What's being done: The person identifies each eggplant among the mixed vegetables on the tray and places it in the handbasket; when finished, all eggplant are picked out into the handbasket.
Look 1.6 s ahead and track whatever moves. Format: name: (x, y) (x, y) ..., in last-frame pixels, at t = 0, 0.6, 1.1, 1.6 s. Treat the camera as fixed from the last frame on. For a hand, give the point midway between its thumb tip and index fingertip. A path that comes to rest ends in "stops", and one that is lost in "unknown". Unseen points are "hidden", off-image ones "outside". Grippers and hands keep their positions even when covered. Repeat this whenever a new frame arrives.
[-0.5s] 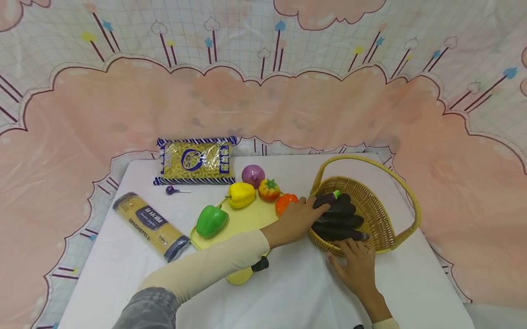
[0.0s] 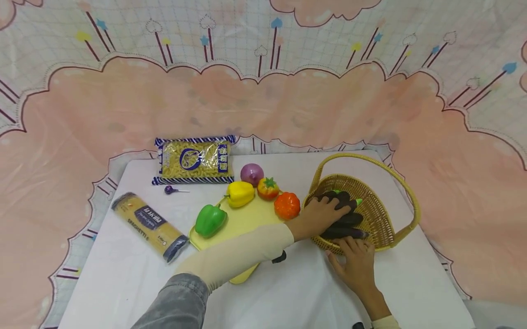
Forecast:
dark purple eggplant with green stem: (339, 209) (342, 212) (344, 224) (344, 224)
left hand: (335, 219) (340, 221) (343, 221) (321, 211)

